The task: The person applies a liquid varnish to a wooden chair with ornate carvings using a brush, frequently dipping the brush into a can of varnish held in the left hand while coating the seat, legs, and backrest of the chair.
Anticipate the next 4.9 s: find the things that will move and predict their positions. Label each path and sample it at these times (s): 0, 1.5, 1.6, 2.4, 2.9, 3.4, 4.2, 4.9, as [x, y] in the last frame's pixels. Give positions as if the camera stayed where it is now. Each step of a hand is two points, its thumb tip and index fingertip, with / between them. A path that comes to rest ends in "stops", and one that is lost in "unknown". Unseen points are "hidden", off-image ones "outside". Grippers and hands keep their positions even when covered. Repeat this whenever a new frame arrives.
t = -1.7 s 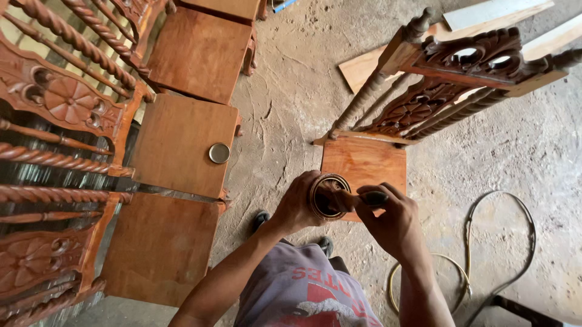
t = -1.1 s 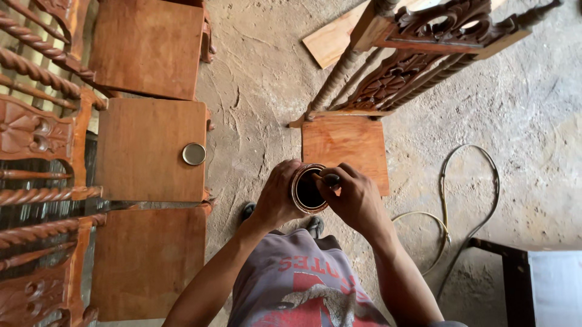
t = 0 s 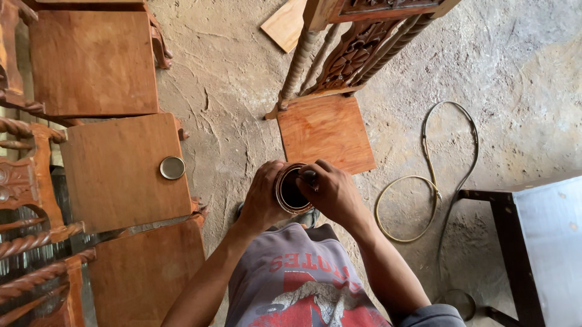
open orange varnish can: [296, 189] [302, 146] [313, 145] [307, 114] [267, 119] [270, 123] [270, 130] [253, 147]
paintbrush with black-tipped handle: [306, 178] [356, 159] [371, 148] [392, 109] [366, 87] [359, 93] [343, 112] [325, 122]
left hand: [308, 207]/[281, 165] [316, 168]/[295, 128] [327, 166]/[306, 124] [321, 139]/[295, 92] [282, 141]/[252, 99] [285, 147]/[256, 101] [289, 150]/[257, 110] [276, 164]/[232, 127]
right hand: [299, 182]/[302, 174] [368, 159]/[367, 157] [383, 149]/[381, 145] [391, 112]/[396, 107] [354, 105]/[354, 94] [346, 106]/[344, 100] [329, 127]/[328, 120] [318, 132]/[313, 128]

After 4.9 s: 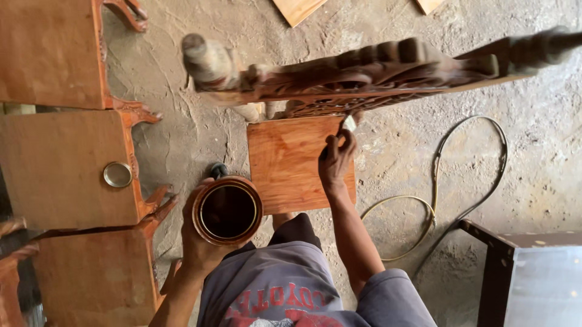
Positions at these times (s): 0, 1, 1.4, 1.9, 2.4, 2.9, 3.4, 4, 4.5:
open orange varnish can: [227, 211] [222, 219] [241, 217] [259, 216] [263, 209] [243, 217] [239, 208] [232, 212] [229, 210]
paintbrush with black-tipped handle: [345, 130] [346, 128] [332, 138] [331, 139] [338, 129] [324, 135] [329, 137] [341, 139] [376, 121]
left hand: [252, 231]/[204, 186] [247, 234]/[201, 196] [263, 239]/[223, 191] [279, 244]/[237, 190] [283, 245]/[245, 192] [281, 245]/[248, 194] [279, 256]/[252, 208] [270, 257]/[246, 212] [240, 243]/[228, 192]
right hand: [333, 140]/[328, 136] [331, 140]/[330, 135] [325, 153]/[324, 149] [334, 141]/[335, 136] [334, 132]/[338, 125] [336, 135]/[332, 136] [331, 144]/[331, 142] [346, 147]/[345, 146] [380, 129]/[378, 123]

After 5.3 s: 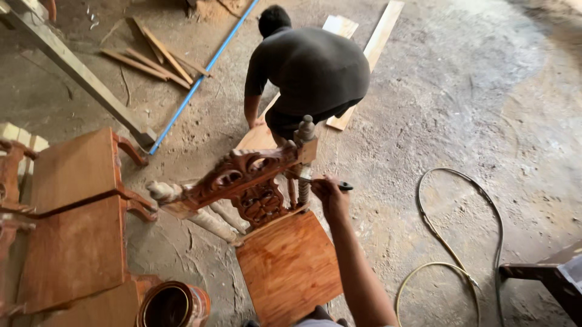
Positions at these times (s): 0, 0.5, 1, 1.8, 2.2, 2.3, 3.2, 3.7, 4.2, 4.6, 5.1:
open orange varnish can: [173, 307] [214, 306] [215, 309] [215, 308] [210, 313] [210, 313] [212, 312] [211, 312] outside outside [173, 324]
paintbrush with black-tipped handle: [316, 182] [305, 193] [291, 188] [290, 190] [288, 195] [288, 196] [287, 213] [287, 210] [286, 217] [308, 224] [309, 210]
left hand: [212, 295]/[183, 268] [235, 302]/[204, 283] [240, 310]/[211, 292] [241, 309]/[208, 298] [237, 311]/[203, 299] [235, 310]/[201, 299] [239, 312]/[207, 298] [244, 325]/[212, 309] outside/[197, 325] outside outside/[166, 315]
right hand: [328, 181]/[324, 182] [314, 194]/[312, 193] [296, 190]/[293, 187] [292, 192]/[290, 190] [290, 190]/[287, 188] [289, 195]/[286, 193] [288, 209]/[287, 208] [290, 218]/[289, 215] [287, 220]/[288, 217] [308, 219]/[308, 219] [311, 210]/[313, 206]

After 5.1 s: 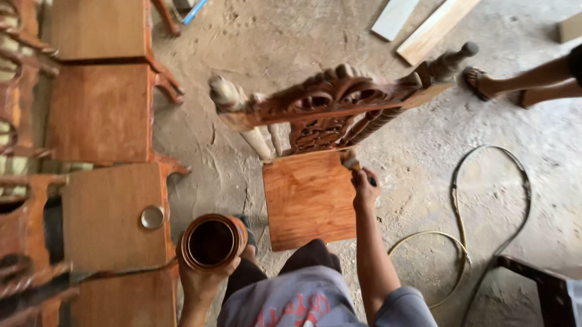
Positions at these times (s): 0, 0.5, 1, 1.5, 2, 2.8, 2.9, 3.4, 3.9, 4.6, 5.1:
open orange varnish can: [214, 242] [187, 208] [205, 207] [236, 198] [237, 198] [242, 205] [246, 204] [250, 202] [249, 196] [228, 206] [216, 207]
paintbrush with black-tipped handle: [357, 168] [343, 172] [364, 145] [392, 129] [403, 148] [400, 149] [396, 153] [412, 139] [401, 146] [393, 139] [364, 139]
left hand: [237, 258]/[208, 229] [202, 229]/[174, 192] [222, 228]/[193, 190] [252, 223]/[232, 183] [256, 214]/[235, 176] [261, 218]/[243, 181] [264, 214]/[245, 177] [267, 221]/[252, 183] [264, 218]/[245, 176] [250, 225]/[227, 190] [238, 227]/[202, 191]
right hand: [361, 170]/[363, 166] [342, 179]/[343, 176] [355, 154]/[356, 148] [375, 154]/[372, 149] [398, 154]/[404, 154] [406, 155]/[408, 152] [399, 161]/[400, 160] [420, 143]/[421, 141] [404, 152]/[404, 152] [382, 146]/[384, 144] [367, 152]/[372, 150]

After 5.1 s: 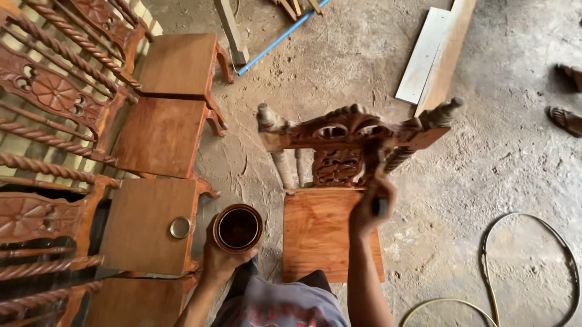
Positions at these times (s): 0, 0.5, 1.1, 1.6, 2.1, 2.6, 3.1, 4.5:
open orange varnish can: [238, 228] [233, 224] [233, 218] [233, 221] [227, 221] [240, 211] [249, 220] [241, 225]
paintbrush with black-tipped handle: [378, 173] [300, 158] [308, 154] [302, 166] [313, 159] [305, 193] [243, 215] [247, 233]
left hand: [257, 249]/[227, 212] [246, 242]/[220, 206] [247, 238]/[222, 200] [247, 239]/[221, 202] [242, 241]/[216, 202] [251, 229]/[234, 195] [259, 239]/[234, 199] [254, 245]/[226, 204]
right hand: [382, 185]/[386, 183] [300, 175]/[297, 169] [302, 179]/[299, 177] [298, 181]/[294, 178] [307, 180]/[304, 177] [313, 194]/[318, 187] [242, 221]/[244, 213] [252, 246]/[243, 237]

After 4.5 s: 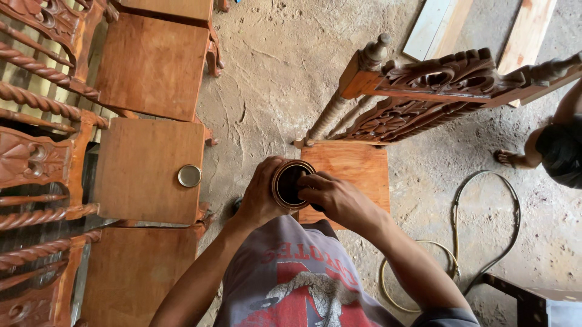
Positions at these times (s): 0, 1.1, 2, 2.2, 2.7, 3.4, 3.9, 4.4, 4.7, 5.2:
open orange varnish can: [294, 184] [286, 167] [296, 165] [298, 164] [295, 166] [279, 163] [268, 169] [266, 172] [259, 178] [256, 177]
paintbrush with black-tipped handle: [305, 193] [337, 179] [359, 180] [345, 180] [359, 181] [353, 157] [339, 135] [334, 134] [330, 141] [332, 140]
left hand: [302, 205]/[282, 161] [299, 187]/[283, 147] [309, 189]/[291, 142] [311, 188]/[294, 143] [310, 190]/[288, 144] [296, 188]/[272, 145] [285, 192]/[259, 153] [285, 190]/[262, 154] [279, 192]/[261, 158] [274, 199]/[252, 161]
right hand: [310, 205]/[301, 196] [347, 184]/[354, 174] [376, 178]/[370, 173] [365, 180]/[360, 175] [378, 178]/[370, 176] [365, 161]/[359, 158] [352, 138]/[347, 136] [345, 136]/[339, 136] stops

